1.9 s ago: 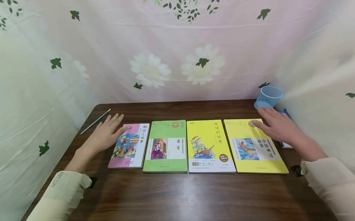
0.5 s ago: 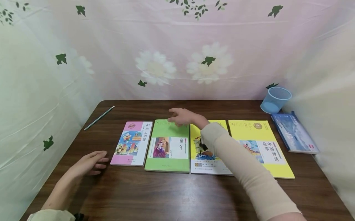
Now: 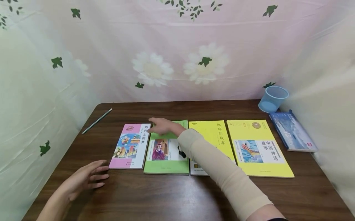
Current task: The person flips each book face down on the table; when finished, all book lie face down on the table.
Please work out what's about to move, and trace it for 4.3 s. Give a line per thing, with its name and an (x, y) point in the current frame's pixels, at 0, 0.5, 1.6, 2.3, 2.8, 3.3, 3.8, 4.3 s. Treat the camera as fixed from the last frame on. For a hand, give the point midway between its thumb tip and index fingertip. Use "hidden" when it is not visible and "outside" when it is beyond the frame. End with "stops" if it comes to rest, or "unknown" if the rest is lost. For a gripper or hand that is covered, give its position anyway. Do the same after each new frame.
pink book: (130, 146) (130, 146) (130, 146) (130, 144) (129, 144) (129, 144) (127, 143) (122, 141)
left hand: (103, 162) (102, 164) (98, 163) (108, 158) (117, 158) (116, 158) (112, 155) (104, 152)

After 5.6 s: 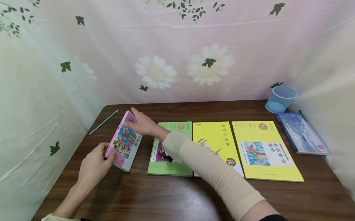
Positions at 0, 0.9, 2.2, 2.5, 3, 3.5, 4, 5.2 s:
pink book: (125, 142) (128, 144) (134, 145) (135, 146) (136, 147) (138, 143) (136, 138) (132, 140)
left hand: (112, 151) (118, 151) (133, 156) (137, 156) (130, 153) (122, 156) (125, 155) (120, 153)
right hand: (129, 115) (126, 115) (139, 113) (141, 113) (143, 114) (145, 112) stops

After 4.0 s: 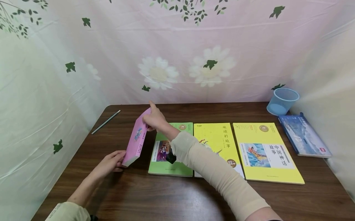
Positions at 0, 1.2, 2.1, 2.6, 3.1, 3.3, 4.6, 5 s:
pink book: (137, 138) (133, 140) (131, 146) (132, 149) stops
left hand: (127, 154) (121, 152) (115, 155) (115, 157) (116, 159) stops
right hand: (149, 110) (149, 111) (147, 118) (149, 120) stops

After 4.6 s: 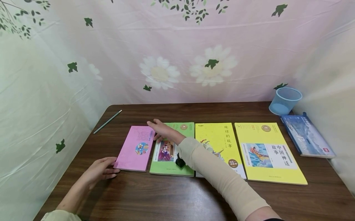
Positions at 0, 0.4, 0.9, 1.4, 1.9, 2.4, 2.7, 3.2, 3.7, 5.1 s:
left hand: (116, 160) (116, 160) (116, 160) (116, 160) (116, 155) (138, 160) (146, 165) (148, 168) (147, 169) (144, 168)
right hand: (153, 121) (153, 121) (153, 121) (153, 121) (162, 121) (179, 122) (185, 124) (188, 125) stops

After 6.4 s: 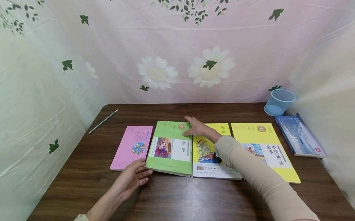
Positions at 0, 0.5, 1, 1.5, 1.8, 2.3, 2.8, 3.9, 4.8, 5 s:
green book: (171, 147) (171, 146) (170, 145) (168, 144) (168, 143) (166, 142) (166, 142) (166, 141) (170, 141) (171, 142)
left hand: (147, 162) (153, 160) (152, 156) (151, 153) (149, 152) (147, 151) (148, 150) (152, 146) (159, 145) (161, 145)
right hand: (186, 125) (186, 124) (186, 124) (186, 124) (186, 124) (182, 120) (162, 113) (158, 107) (169, 103) (169, 103)

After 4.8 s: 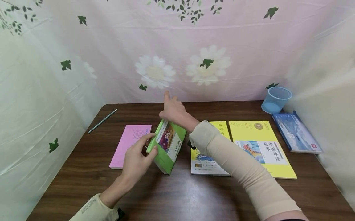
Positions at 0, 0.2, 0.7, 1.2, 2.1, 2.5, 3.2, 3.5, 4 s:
green book: (168, 139) (169, 140) (170, 140) (173, 137) (176, 130) (175, 131) (172, 133) (172, 135) (171, 136)
left hand: (157, 143) (159, 143) (161, 144) (153, 141) (158, 151) (157, 153) (153, 153) stops
right hand: (167, 101) (167, 101) (170, 100) (185, 102) (196, 100) (196, 101) (192, 106) (191, 109) (189, 111)

